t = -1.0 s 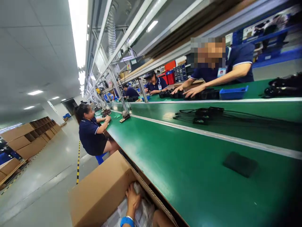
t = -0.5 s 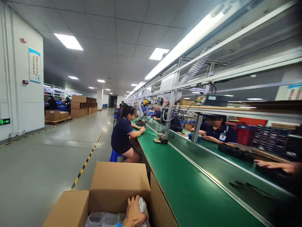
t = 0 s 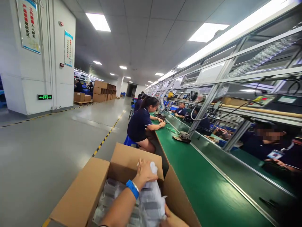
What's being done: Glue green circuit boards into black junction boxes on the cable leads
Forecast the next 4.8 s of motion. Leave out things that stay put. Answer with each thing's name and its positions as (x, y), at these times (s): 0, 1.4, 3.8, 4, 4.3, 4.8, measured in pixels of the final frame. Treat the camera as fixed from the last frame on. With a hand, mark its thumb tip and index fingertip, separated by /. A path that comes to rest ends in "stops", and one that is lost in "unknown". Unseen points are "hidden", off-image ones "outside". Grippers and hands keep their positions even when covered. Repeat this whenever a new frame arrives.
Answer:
white foam wrapping strip: (151, 199) outside outside outside outside outside
left hand: (156, 171)/(151, 164) outside outside outside outside outside

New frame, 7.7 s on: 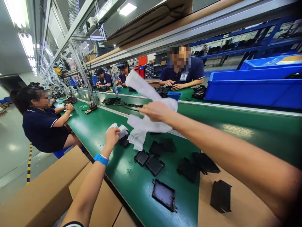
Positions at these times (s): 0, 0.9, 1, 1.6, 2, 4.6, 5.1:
white foam wrapping strip: (149, 120) (147, 112) (142, 123) (131, 135) (139, 120) hidden hidden
left hand: (121, 130)/(119, 128) (111, 125)/(109, 124) (113, 125)/(112, 123) (114, 120)/(112, 117) (119, 129)/(117, 126) unknown
right hand: (144, 114)/(142, 112) (149, 84)/(142, 80) (134, 109)/(129, 107) (115, 118)/(116, 115) (121, 87)/(117, 85) unknown

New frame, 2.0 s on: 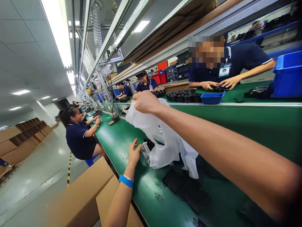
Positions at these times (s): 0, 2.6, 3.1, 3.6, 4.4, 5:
black junction box: (252, 217) (252, 217) (252, 217) (252, 217) (226, 214) outside

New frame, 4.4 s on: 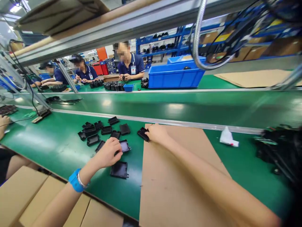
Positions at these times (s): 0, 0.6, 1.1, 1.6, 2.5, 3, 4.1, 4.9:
black junction box: (125, 129) (125, 129) (123, 130) (132, 122) hidden hidden (180, 138) (180, 138)
black junction box: (124, 146) (165, 139) (181, 150) stops
black junction box: (119, 170) (167, 153) (169, 158) (174, 165) hidden hidden (181, 165) (181, 165)
black junction box: (143, 134) (174, 171) (174, 177) (181, 187) hidden hidden (187, 185) (187, 185)
black junction box: (161, 170) (176, 193) (178, 197) (185, 211) hidden hidden (185, 207) (185, 207)
green circuit board with cable leads: hidden hidden hidden hidden hidden hidden outside (225, 124)
green circuit board with cable leads: hidden hidden hidden hidden hidden hidden (249, 137) (188, 129)
left hand: (120, 153)/(121, 154) (165, 147)/(163, 148) (129, 135)/(129, 129) (135, 120)/(138, 119) unknown
right hand: (146, 132)/(149, 130) (184, 182)/(179, 186) (182, 186)/(173, 171) (191, 205)/(179, 179) outside unknown

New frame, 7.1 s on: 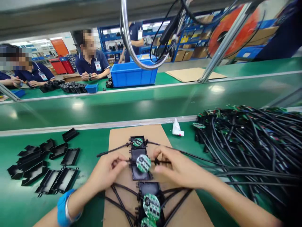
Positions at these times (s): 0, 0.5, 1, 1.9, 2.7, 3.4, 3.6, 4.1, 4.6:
green circuit board with cable leads: (143, 163) (139, 157) (140, 154) stops
green circuit board with cable leads: (151, 207) (151, 207) (151, 220) (143, 170) stops
green circuit board with cable leads: (148, 223) (148, 223) (148, 223) (148, 223) outside (152, 194) (146, 194) (148, 174) (148, 174)
green circuit board with cable leads: hidden hidden hidden outside outside outside outside (157, 225) outside
left hand: (126, 164)/(126, 166) (123, 158)/(123, 160) (134, 199)/(134, 200) (128, 172)/(127, 174) outside/(136, 223) (137, 195)/(135, 190) (131, 196)/(130, 186) (124, 221)/(125, 223) (125, 225)/outside
right hand: (156, 170)/(157, 164) (154, 153)/(153, 157) outside/(155, 217) (160, 164)/(156, 166) outside (168, 183)/(171, 189) (167, 188)/(166, 190) (192, 218)/outside (183, 204)/(184, 205)

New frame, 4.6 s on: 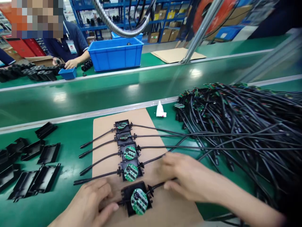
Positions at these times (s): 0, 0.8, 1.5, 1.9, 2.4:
green circuit board with cable leads: (139, 201) (133, 170) stops
white glue tube: (160, 110) (126, 118) (122, 120) (122, 119) (130, 125)
left hand: (113, 201)/(107, 204) (133, 126)/(131, 129) (127, 127)/(130, 127) (129, 126)/(127, 131) (129, 127)/(137, 136)
right hand: (163, 173)/(165, 173) (129, 127)/(133, 127) (131, 134)/(133, 135) (130, 136)/(126, 134) (127, 130)/(126, 129)

